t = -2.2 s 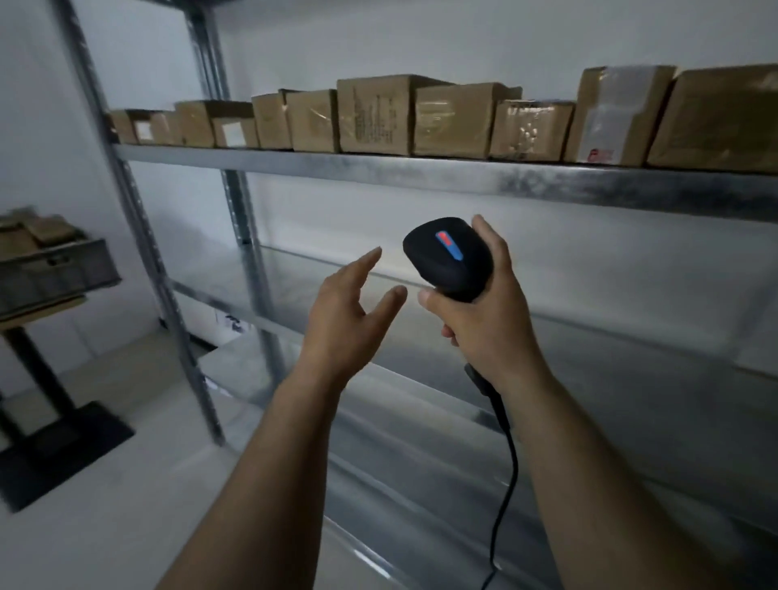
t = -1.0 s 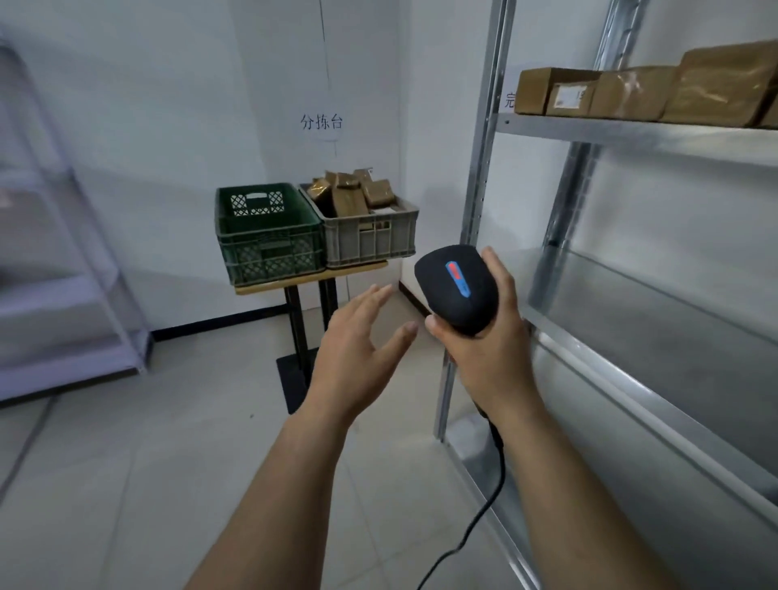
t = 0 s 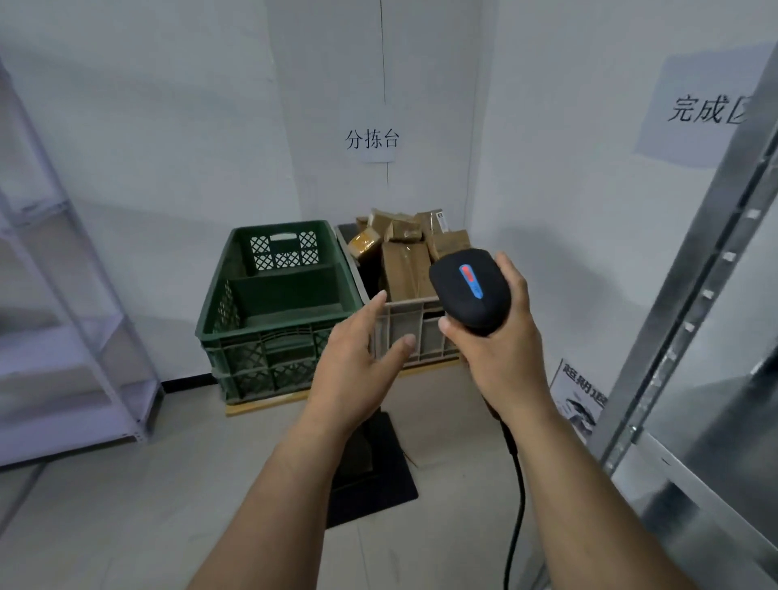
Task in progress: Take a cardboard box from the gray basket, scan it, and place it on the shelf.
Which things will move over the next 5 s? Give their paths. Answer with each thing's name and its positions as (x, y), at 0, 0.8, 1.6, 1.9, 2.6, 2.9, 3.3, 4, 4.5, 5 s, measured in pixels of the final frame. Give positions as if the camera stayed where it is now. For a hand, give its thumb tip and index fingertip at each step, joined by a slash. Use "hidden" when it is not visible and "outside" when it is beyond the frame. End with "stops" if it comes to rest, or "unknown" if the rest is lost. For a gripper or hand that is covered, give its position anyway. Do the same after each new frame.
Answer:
black corded barcode scanner: (470, 293) (400, 219) (376, 227) (380, 223) (370, 242) (368, 241) (355, 216) (345, 212) (349, 215) (356, 211)
small yellow-taped cardboard box: (363, 243) (363, 243) (360, 239) (355, 230) (349, 249) (346, 247) (329, 210) (322, 195) (324, 199) (327, 191)
left hand: (414, 334)/(384, 281) (361, 240)/(348, 218) (361, 249)/(349, 235) (352, 237)/(347, 225) (338, 249)/(331, 248) (336, 259)/(337, 256) (328, 233)/(313, 206) (306, 197)/(313, 179) (307, 199)/(314, 183) (310, 193)/(312, 177)
right hand: (439, 321)/(495, 250) (384, 234)/(413, 198) (367, 236)/(387, 209) (369, 233)/(394, 206) (356, 248)/(379, 228) (353, 248)/(376, 228) (343, 229)/(364, 195) (333, 233)/(349, 187) (336, 234)/(353, 189) (344, 229)/(364, 186)

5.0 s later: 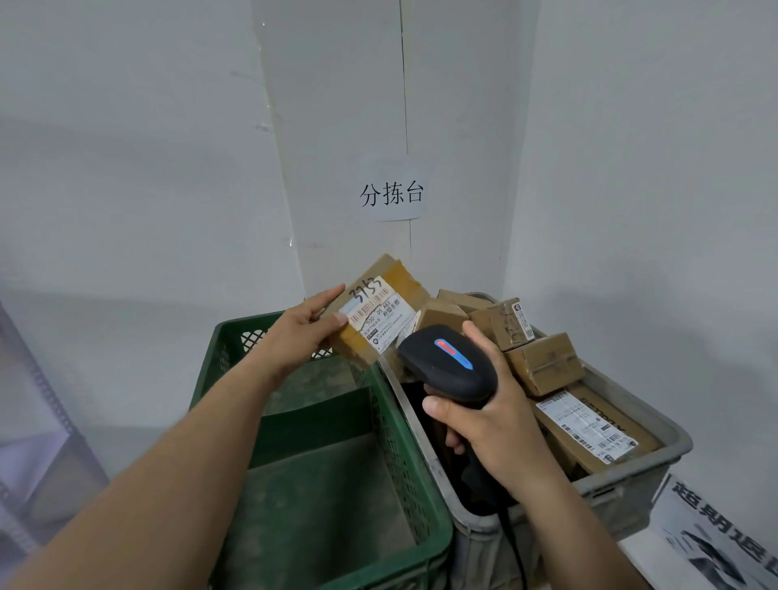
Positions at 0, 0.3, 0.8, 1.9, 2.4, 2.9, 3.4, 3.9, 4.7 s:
black corded barcode scanner: (450, 367) (469, 330) (532, 327) outside hidden hidden outside outside outside
small yellow-taped cardboard box: (376, 310) (405, 307) (463, 320) outside outside outside outside outside outside
left hand: (346, 316)/(347, 284) (378, 309)/(363, 282) (476, 340)/(460, 303) outside unknown
right hand: (427, 402)/(463, 318) (438, 361)/(485, 289) (499, 354)/(556, 288) outside unknown

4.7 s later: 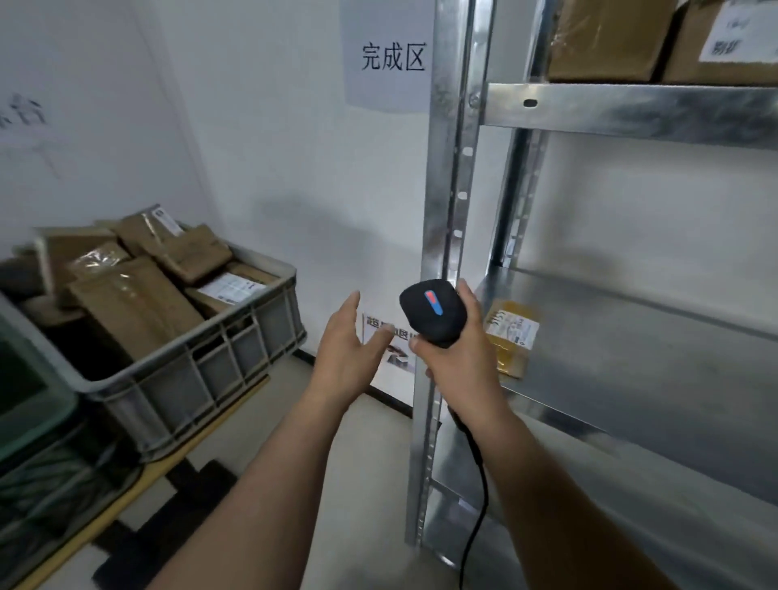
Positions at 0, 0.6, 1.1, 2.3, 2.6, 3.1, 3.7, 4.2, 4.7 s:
black corded barcode scanner: (434, 314) (243, 247) (171, 214) (136, 227) (141, 241) (126, 223) (128, 206) (142, 196) (128, 205)
small clear-taped cardboard box with handwriting: (96, 260) (96, 260) (96, 260) (93, 245) (94, 256) (91, 250) (93, 244) (86, 227) (86, 237)
left hand: (389, 321)/(354, 285) (195, 265)/(159, 240) (110, 246)/(73, 226) (79, 254)/(73, 255) (96, 268)/(81, 269) (95, 272)/(68, 231) (74, 246)/(20, 222) (89, 257)/(53, 217) (56, 227)/(73, 231)
right hand: (408, 341)/(454, 277) (223, 270)/(257, 215) (151, 236)/(181, 189) (116, 245)/(147, 206) (122, 259)/(153, 215) (104, 237)/(127, 209) (104, 216)/(125, 195) (114, 203)/(140, 188) (106, 214)/(118, 196)

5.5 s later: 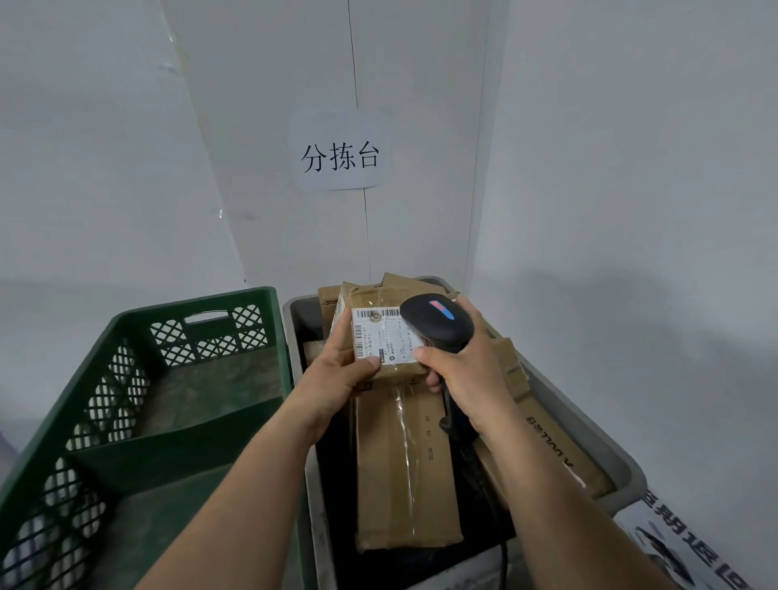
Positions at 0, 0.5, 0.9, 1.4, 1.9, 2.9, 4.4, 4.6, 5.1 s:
black corded barcode scanner: (438, 325) (400, 356) (394, 357) (392, 359) (466, 344) outside hidden hidden hidden
small clear-taped cardboard box with handwriting: (387, 337) (345, 319) (342, 320) (343, 323) (383, 336) hidden hidden hidden hidden
left hand: (379, 361)/(359, 303) (346, 358)/(311, 291) (347, 354)/(309, 290) (343, 362)/(309, 293) (376, 357)/(362, 299) outside unknown
right hand: (416, 351)/(447, 293) (374, 388)/(414, 306) (368, 391)/(407, 310) (367, 392)/(407, 311) (427, 373)/(500, 305) outside unknown

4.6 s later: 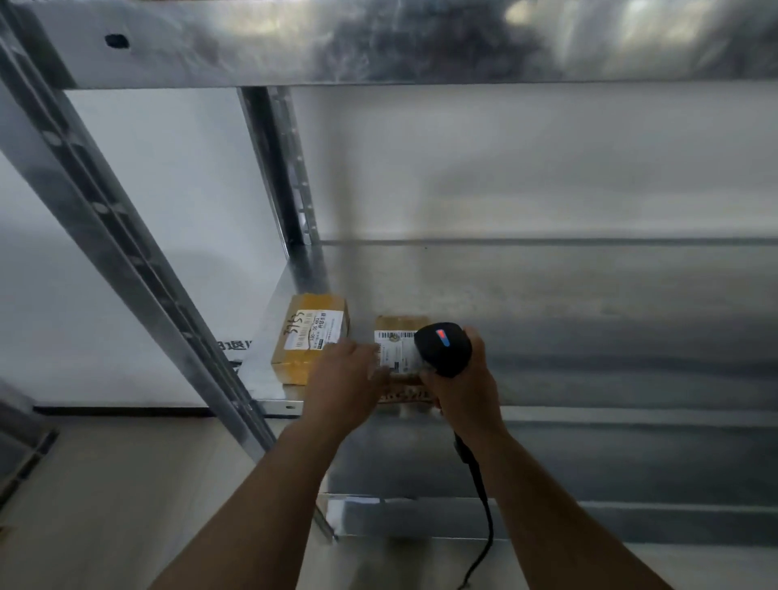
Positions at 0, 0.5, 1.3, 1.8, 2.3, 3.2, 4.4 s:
black corded barcode scanner: (444, 349) (408, 333) (345, 362) (84, 437) outside outside outside
small clear-taped cardboard box with handwriting: (402, 354) (367, 341) (351, 371) (334, 402) hidden hidden hidden
left hand: (385, 367)/(377, 357) (330, 343)/(334, 327) (270, 389)/(238, 344) outside outside outside outside
right hand: (423, 370)/(458, 330) (383, 354)/(425, 308) (315, 404)/(358, 312) (46, 505)/(97, 364) outside outside outside

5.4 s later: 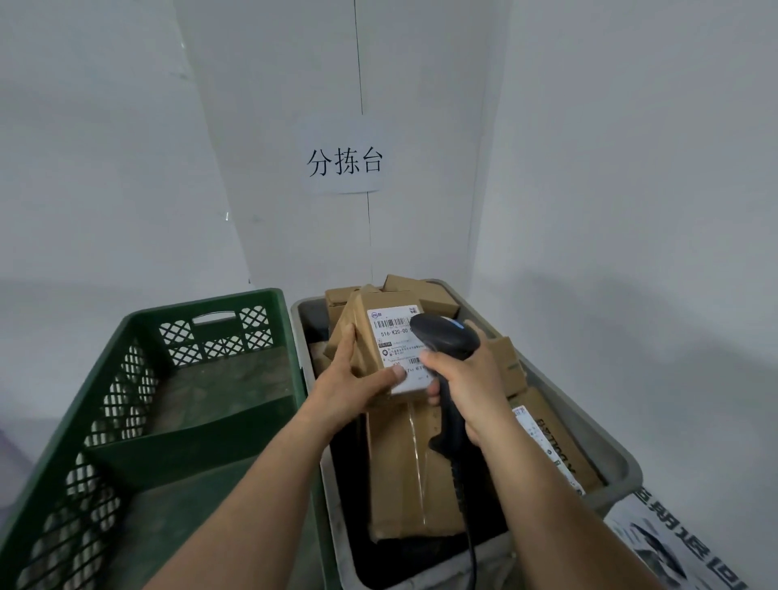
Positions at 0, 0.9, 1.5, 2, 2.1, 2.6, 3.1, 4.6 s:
black corded barcode scanner: (446, 342) (446, 386) (465, 383) (467, 395) (469, 396) (473, 398) (514, 350) hidden
cardboard box with large white label: (389, 342) (382, 337) (389, 337) (385, 327) (384, 325) (382, 321) (432, 351) hidden
left hand: (407, 371)/(354, 316) (384, 379)/(337, 309) (393, 380)/(345, 308) (385, 370)/(342, 300) (385, 369)/(340, 298) (383, 364)/(338, 295) (424, 362)/(405, 335) unknown
right hand: (418, 354)/(443, 327) (414, 422)/(457, 334) (432, 420)/(477, 330) (440, 433)/(476, 343) (441, 433)/(478, 345) (446, 434)/(479, 351) (483, 380)/(537, 311) unknown

